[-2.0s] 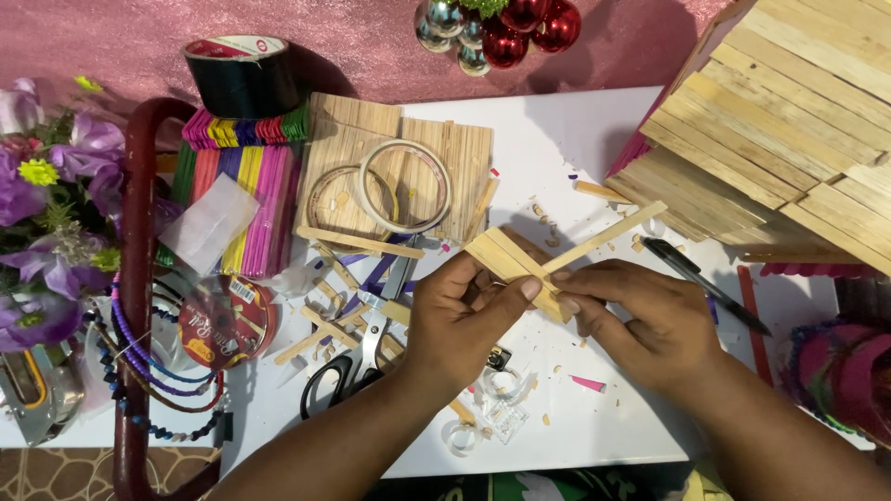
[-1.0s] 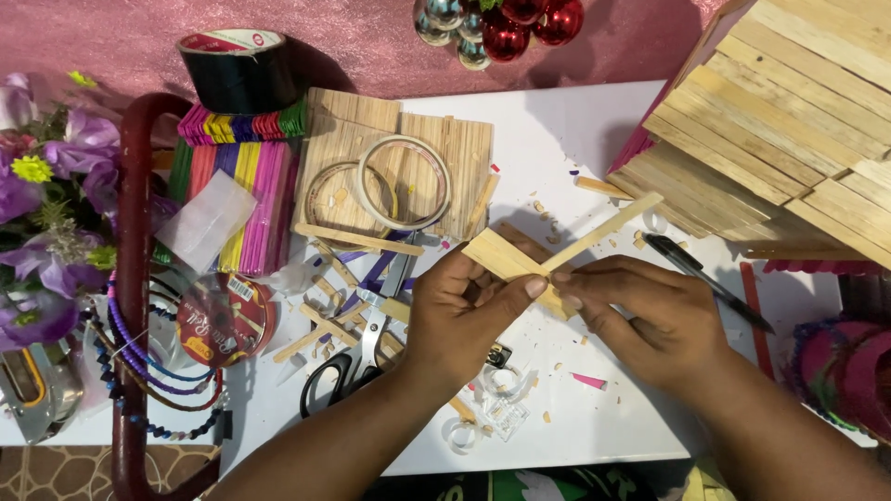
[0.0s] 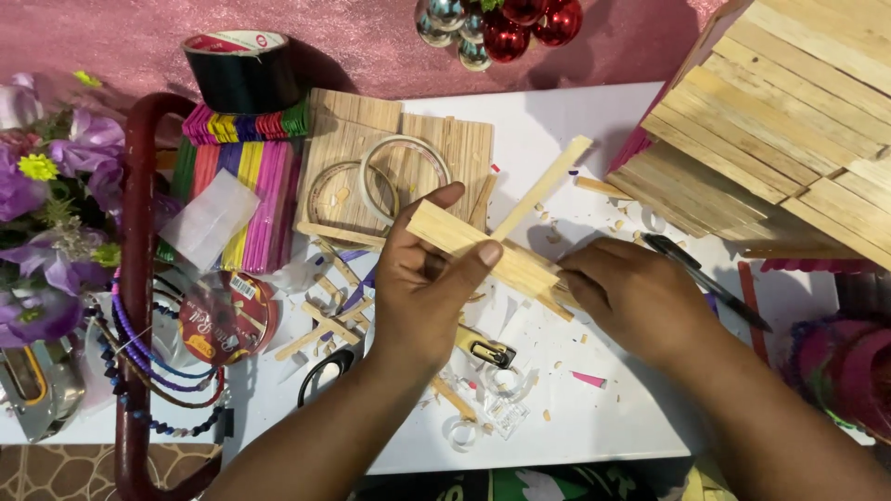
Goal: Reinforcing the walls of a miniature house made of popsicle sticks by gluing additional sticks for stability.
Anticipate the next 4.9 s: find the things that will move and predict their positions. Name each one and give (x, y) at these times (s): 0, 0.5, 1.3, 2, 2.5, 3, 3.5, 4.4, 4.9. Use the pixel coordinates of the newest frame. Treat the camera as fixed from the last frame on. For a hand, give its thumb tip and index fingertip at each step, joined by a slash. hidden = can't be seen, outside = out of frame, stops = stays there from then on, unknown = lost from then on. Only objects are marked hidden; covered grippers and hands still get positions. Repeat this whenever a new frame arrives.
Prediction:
popsicle stick panel with cross stick: (482, 250) (481, 254) (521, 277) (522, 274) (522, 274) (523, 276) (521, 278) (528, 286) (509, 276)
left hand: (492, 247)/(461, 195) (495, 253)/(467, 209) (539, 286)/(538, 260) (538, 287)/(537, 259) (537, 287)/(536, 259) (541, 288)/(539, 263) (541, 289)/(527, 253) (551, 300)/(526, 248) (534, 290)/(505, 231)
right hand: (570, 277)/(561, 265) (587, 273)/(581, 265) (574, 295)/(573, 273) (570, 297)/(565, 278) (569, 297)/(566, 280) (567, 296)/(564, 282) (566, 298)/(561, 286) (568, 305)/(566, 288) (585, 301)/(572, 287)

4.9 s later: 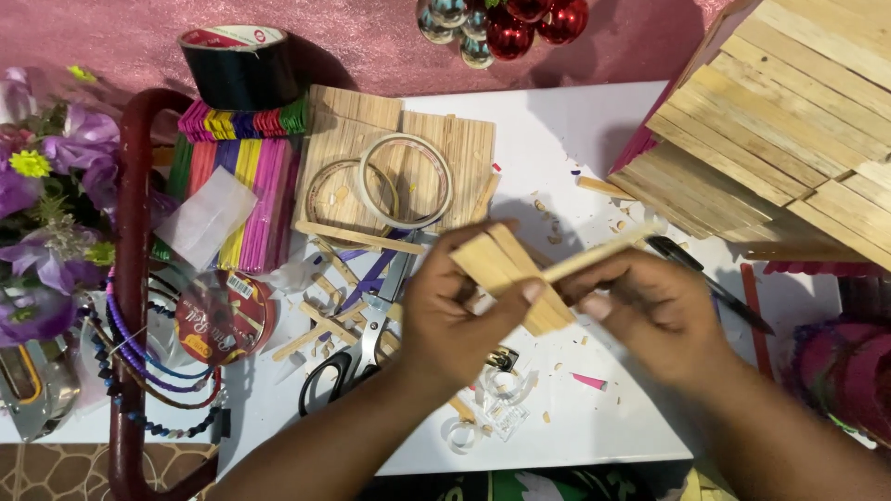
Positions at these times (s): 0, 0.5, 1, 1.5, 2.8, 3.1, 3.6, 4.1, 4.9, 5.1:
popsicle stick panel with cross stick: (511, 278) (479, 258) (485, 259) (458, 238) (514, 274) (513, 272) (502, 273) (503, 274) (459, 264) (460, 261)
short wooden stick: (529, 262) (487, 241) (497, 245) (465, 224) hidden hidden hidden hidden hidden hidden
short wooden stick with dark edge: hidden hidden hidden (598, 224) (536, 252) (537, 251) (525, 260) (528, 261) (474, 247) (478, 249)
left hand: (536, 292)/(507, 232) (492, 268)/(479, 248) (495, 277)/(479, 257) (469, 235)/(457, 214) (533, 285)/(535, 265) (536, 281)/(535, 272) (524, 274)/(503, 232) (528, 280)/(502, 237) (483, 267)/(447, 203) (485, 265)/(475, 273)
right hand: (587, 304)/(574, 289) (559, 286)/(553, 257) (563, 292)/(559, 277) (622, 262)/(628, 251) (576, 295)/(560, 269) (575, 298)/(556, 270) (579, 306)/(586, 283) (562, 313)/(561, 317) (557, 285)/(556, 266) (558, 284)/(566, 278)

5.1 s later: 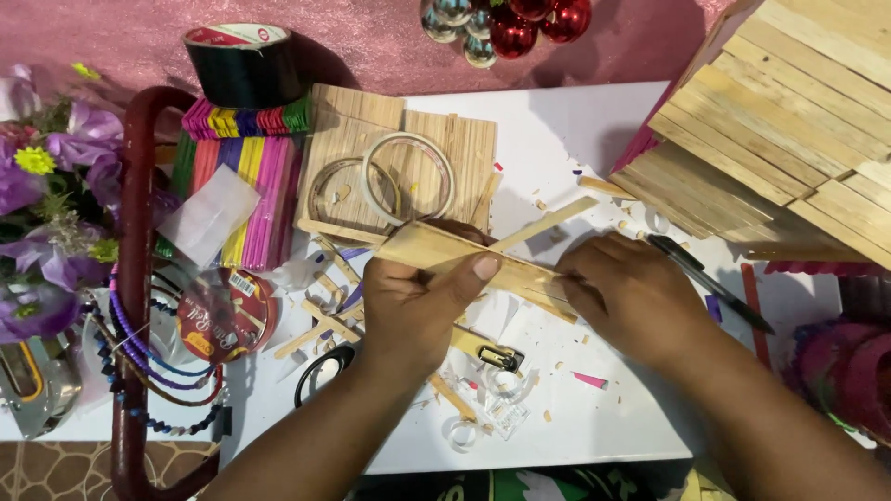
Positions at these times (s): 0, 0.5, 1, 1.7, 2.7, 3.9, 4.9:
popsicle stick panel with cross stick: (462, 259) (485, 265) (435, 235) (504, 274) (513, 283) (513, 286) (521, 299)
short wooden stick with dark edge: (480, 246) (505, 250) (450, 218) (514, 256) (528, 270) (528, 275) hidden
short wooden stick: hidden (588, 251) (540, 280) (555, 268) (536, 263) (535, 265) hidden
left hand: (488, 263)/(478, 270) (516, 270)/(512, 247) (456, 228)/(445, 211) (524, 273)/(525, 251) (538, 282)/(542, 262) (543, 288)/(528, 268) (564, 317)/(545, 255)
right hand: (559, 283)/(567, 277) (608, 296)/(601, 262) (576, 302)/(559, 282) (596, 295)/(584, 266) (580, 297)/(565, 281) (583, 299)/(575, 296) (570, 315)/(575, 303)

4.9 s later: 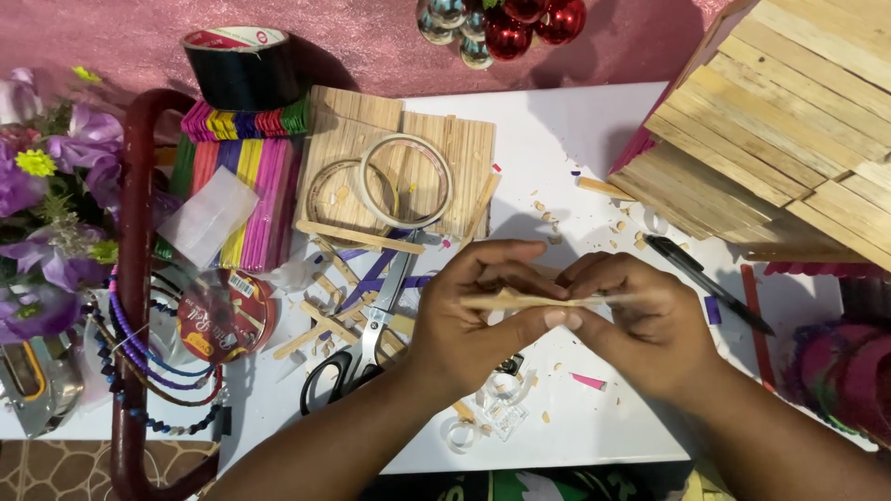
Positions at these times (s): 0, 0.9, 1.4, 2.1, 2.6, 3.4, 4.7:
popsicle stick panel with cross stick: (518, 299) (456, 255) (483, 271) (499, 283) (502, 283) (499, 277) (438, 252)
short wooden stick with dark edge: hidden (464, 241) (497, 261) (517, 273) (519, 275) (510, 272) (446, 244)
short wooden stick: hidden (481, 241) (512, 260) (526, 267) (527, 269) (517, 263) (457, 240)
short wooden stick: hidden hidden (587, 271) (542, 258) (541, 260) (527, 258) (468, 236)
left hand: (560, 318)/(541, 255) (489, 254)/(466, 222) (519, 274)/(512, 245) (537, 286)/(542, 260) (539, 288)/(549, 265) (540, 289)/(509, 240) (478, 244)/(448, 213)
right hand: (567, 316)/(572, 303) (557, 283)/(562, 278) (607, 300)/(606, 273) (570, 303)/(566, 269) (572, 303)/(565, 270) (562, 304)/(551, 274) (594, 262)/(599, 254)

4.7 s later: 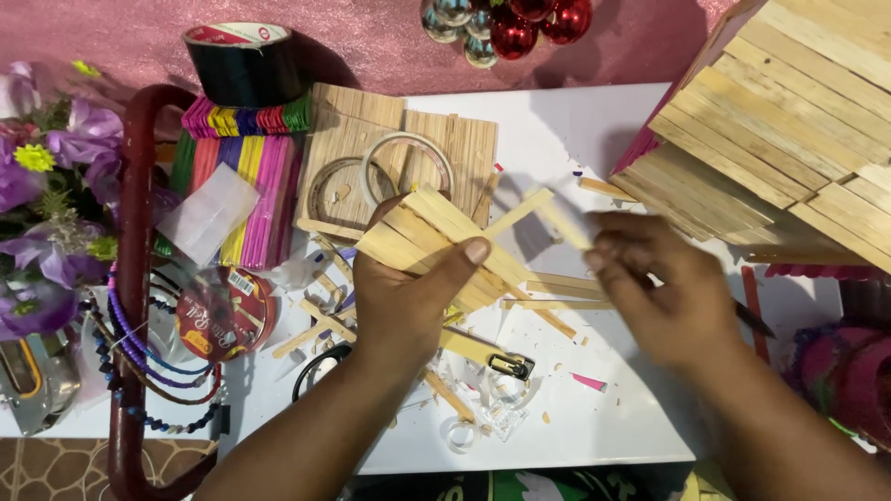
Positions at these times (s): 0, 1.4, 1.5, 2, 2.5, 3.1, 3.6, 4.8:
popsicle stick panel with cross stick: (441, 250) (496, 278) (495, 279) (501, 279) (509, 284) (506, 284) (502, 276) (484, 258)
short wooden stick with dark edge: (450, 242) (507, 274) (506, 275) (511, 274) (516, 277) (515, 277) (510, 267) (488, 258)
short wooden stick: (565, 225) (536, 250) (535, 250) (540, 251) (551, 261) (548, 259) (543, 250) (526, 237)
left hand: (482, 242)/(451, 211) (535, 282)/(541, 256) (535, 284)/(540, 255) (541, 285)/(542, 259) (546, 289)/(550, 265) (543, 286)/(534, 247) (537, 282)/(530, 235) (502, 261)/(510, 247)
right hand: (597, 261)/(602, 253) (576, 300)/(561, 275) (577, 300)/(562, 276) (583, 296)/(562, 273) (589, 296)/(565, 284) (584, 290)/(563, 283) (591, 296)/(556, 275) (623, 276)/(628, 248)

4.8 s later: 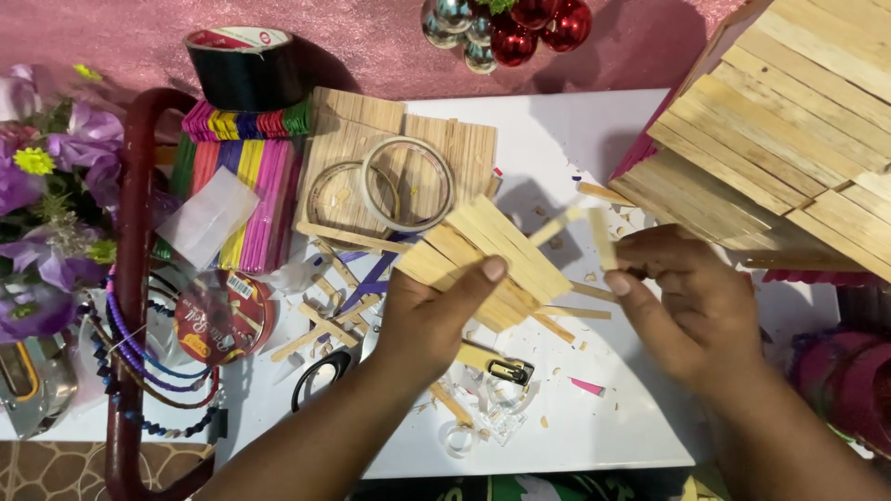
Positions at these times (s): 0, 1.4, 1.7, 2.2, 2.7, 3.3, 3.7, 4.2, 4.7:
popsicle stick panel with cross stick: (482, 263) (508, 280) (507, 280) (512, 283) (512, 290) (506, 289) (510, 279) (463, 234) (467, 239)
short wooden stick with dark edge: (486, 263) (516, 281) (515, 281) (521, 284) (523, 292) (519, 292) (521, 281) (463, 240) (467, 245)
short wooden stick: (603, 241) (557, 252) (557, 251) (560, 251) (563, 261) (561, 261) (560, 246) (511, 207) (515, 211)
short wooden stick: (593, 292) hidden hidden hidden hidden hidden hidden (561, 281) (617, 225)
left hand: (500, 266)/(507, 252) (526, 284)/(543, 260) (524, 285)/(541, 261) (525, 295)/(545, 260) (528, 320)/(548, 270) (520, 331)/(535, 271) (529, 303)/(551, 261) (465, 250)/(461, 214) (466, 253)/(444, 279)
right hand: (620, 282)/(625, 253) (592, 294)/(576, 262) (590, 294)/(575, 263) (592, 294)/(575, 271) (600, 295)/(578, 285) (592, 297)/(575, 282) (592, 297)/(574, 266) (578, 293)/(585, 263) (644, 250)/(652, 239)

